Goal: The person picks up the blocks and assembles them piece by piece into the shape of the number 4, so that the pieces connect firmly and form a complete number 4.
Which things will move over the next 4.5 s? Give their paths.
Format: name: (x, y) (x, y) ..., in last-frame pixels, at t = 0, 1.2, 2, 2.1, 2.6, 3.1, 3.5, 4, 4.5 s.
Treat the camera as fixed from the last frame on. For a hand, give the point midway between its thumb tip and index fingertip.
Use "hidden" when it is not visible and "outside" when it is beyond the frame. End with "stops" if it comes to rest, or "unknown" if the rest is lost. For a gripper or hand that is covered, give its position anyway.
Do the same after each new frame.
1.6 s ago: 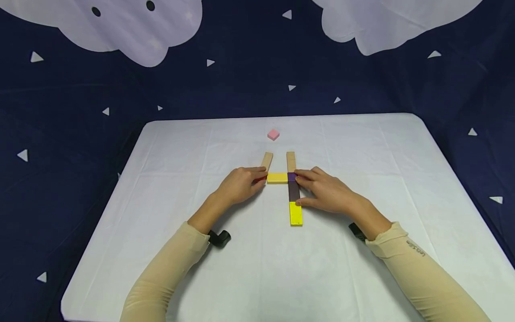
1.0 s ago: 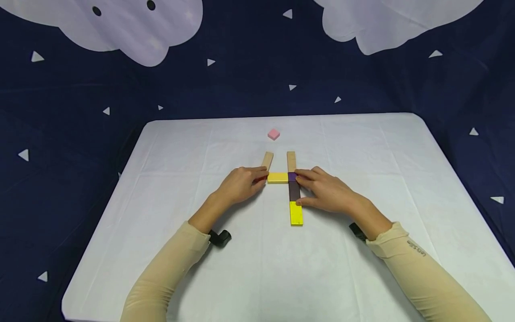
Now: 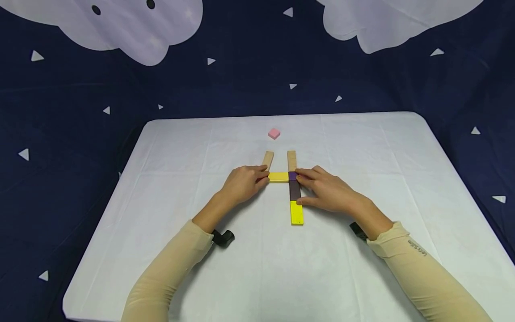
right hand: (298, 190) (298, 190) (297, 189) (298, 188) (300, 170) (300, 151) (294, 144) (289, 137) (285, 134)

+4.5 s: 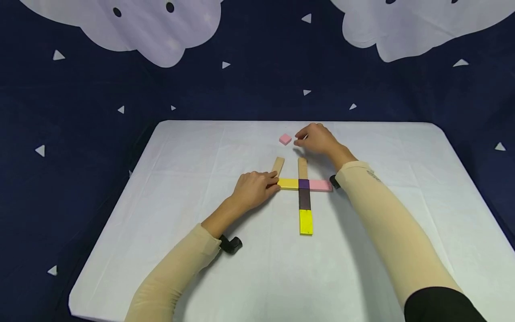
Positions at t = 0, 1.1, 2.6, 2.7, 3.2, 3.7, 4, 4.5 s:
small pink square block: (286, 140) (285, 139) (283, 153) stops
right hand: (296, 140) (286, 140) (285, 155) stops

